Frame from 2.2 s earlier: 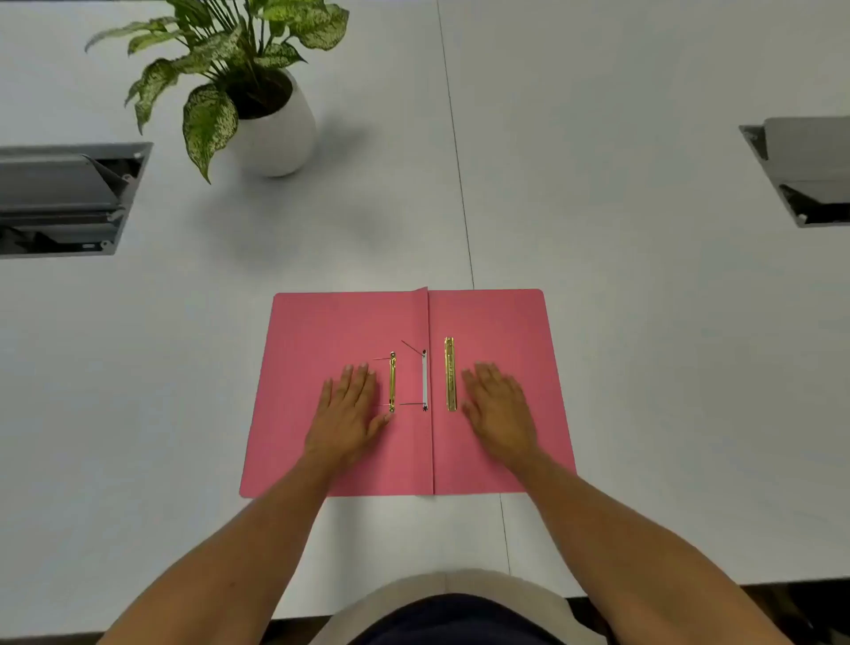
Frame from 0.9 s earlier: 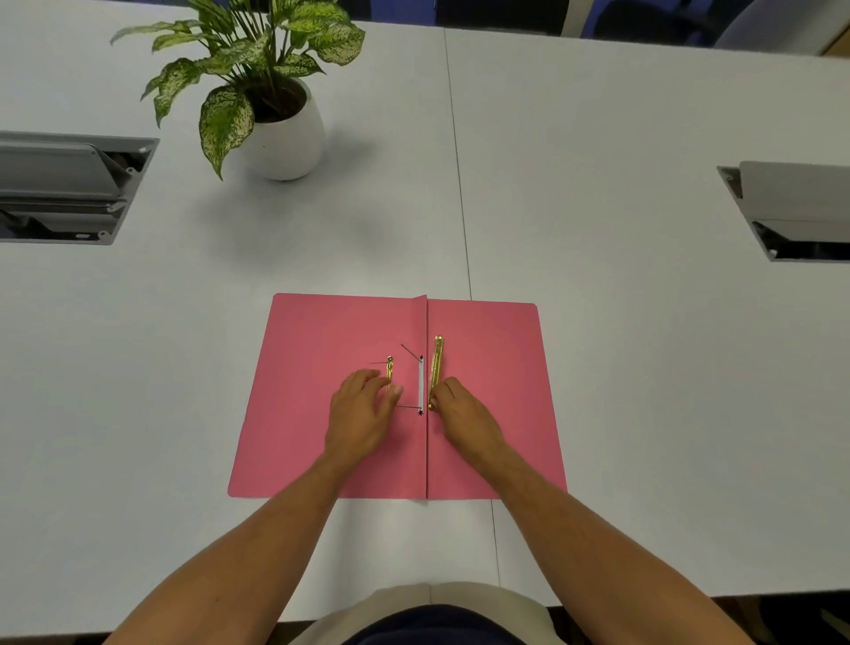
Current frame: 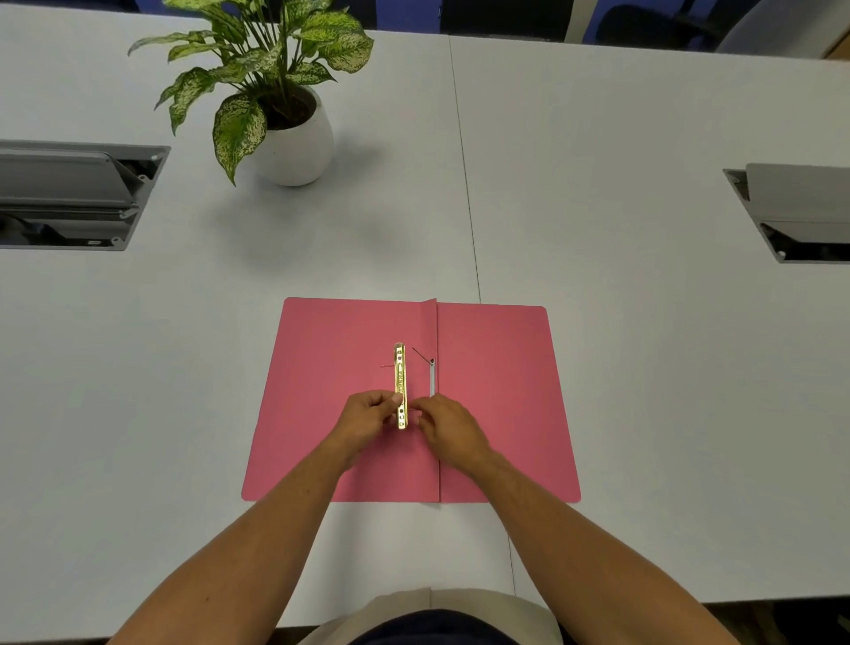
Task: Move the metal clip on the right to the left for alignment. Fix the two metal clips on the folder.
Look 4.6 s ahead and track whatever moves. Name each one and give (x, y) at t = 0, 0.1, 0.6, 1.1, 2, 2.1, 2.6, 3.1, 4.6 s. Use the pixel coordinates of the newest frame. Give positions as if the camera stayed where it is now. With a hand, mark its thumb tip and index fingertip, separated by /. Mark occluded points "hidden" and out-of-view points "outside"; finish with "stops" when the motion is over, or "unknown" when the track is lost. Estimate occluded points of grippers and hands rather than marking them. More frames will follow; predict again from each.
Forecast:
long gold metal clip bar: (401, 386) (400, 383) (409, 381) (412, 380) (420, 378) (421, 379) (419, 379) (427, 385) (433, 390)
left hand: (400, 398)/(408, 408) (399, 396)/(407, 407) (408, 395)/(416, 401) (411, 394)/(420, 399) (418, 390)/(427, 397) (417, 391)/(427, 398) (415, 392)/(423, 400) (424, 397)/(426, 404) (430, 399)/(441, 378)
right hand: (416, 417)/(407, 406) (411, 414)/(401, 411) (419, 411)/(406, 414) (432, 403)/(421, 396) (431, 356)/(419, 358) (432, 355)/(419, 358) (429, 356)/(419, 355) (437, 376)/(430, 363) (439, 361)/(431, 358)

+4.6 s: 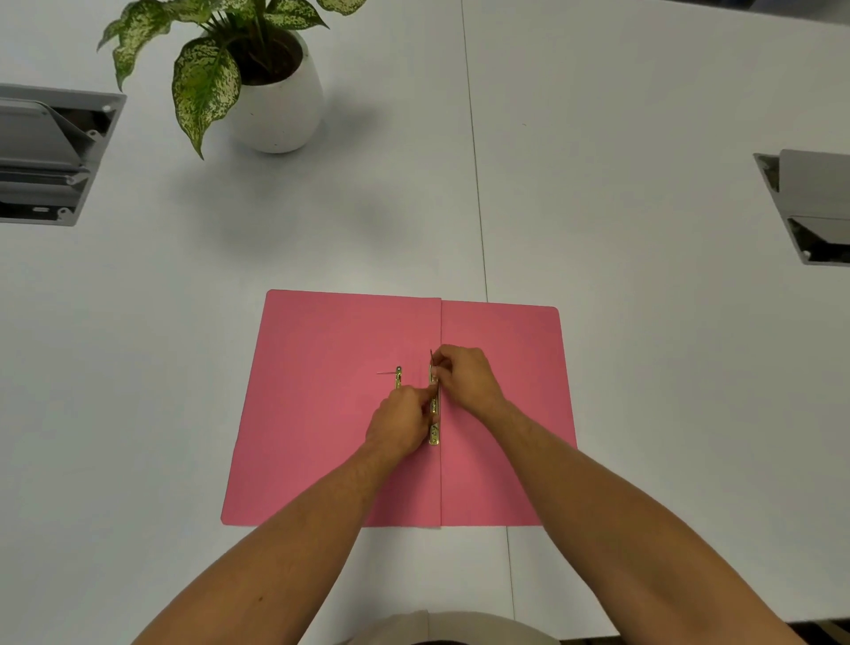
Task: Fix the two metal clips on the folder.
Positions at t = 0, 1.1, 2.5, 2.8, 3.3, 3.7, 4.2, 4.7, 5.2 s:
long gold metal clip bar: (434, 403) (430, 399) (447, 428) (452, 429) (454, 434) (451, 435) (450, 437) (451, 444) (453, 450)
left hand: (430, 413)/(442, 388) (427, 412)/(436, 407) (431, 437)/(433, 390) (435, 441)/(428, 405) (431, 443)/(428, 434) (433, 448)/(428, 437) (432, 446)/(429, 440) (434, 447)/(431, 443) (416, 450)/(419, 444)
right hand: (441, 371)/(433, 366) (437, 367)/(437, 363) (433, 424)/(435, 384) (436, 430)/(436, 383) (433, 428)/(436, 381) (436, 429)/(435, 385) (438, 434)/(435, 389) (440, 438)/(436, 392) (437, 448)/(439, 408)

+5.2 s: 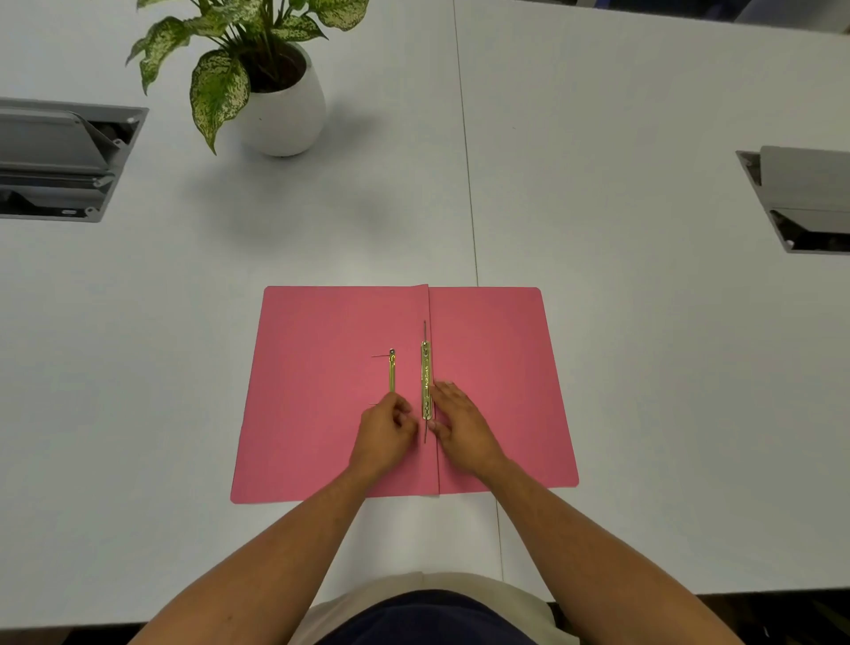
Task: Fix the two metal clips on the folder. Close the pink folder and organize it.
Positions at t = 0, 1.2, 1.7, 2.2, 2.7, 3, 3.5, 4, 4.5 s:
pink paper folder: (405, 388) (458, 377) (444, 354) (442, 349) (471, 351) (465, 360) (451, 347) (405, 304) (398, 255)
long gold metal clip bar: (428, 382) (472, 362) (472, 362) hidden hidden hidden hidden hidden hidden
left hand: (408, 419)/(411, 414) (345, 386)/(296, 371) (314, 299)/(305, 311) (396, 243)/(401, 296) (413, 363)/(389, 361) (413, 376)/(383, 361) (386, 371)/(385, 359) (344, 316)/(341, 304) (343, 262)/(336, 249)
right hand: (429, 419)/(431, 382) (496, 395)/(483, 383) (470, 378)/(456, 368) (409, 328)/(391, 342) (559, 328)/(530, 348) (534, 375)/(530, 362) (507, 379)/(521, 351) (460, 326)/(478, 296) (448, 268)/(463, 239)

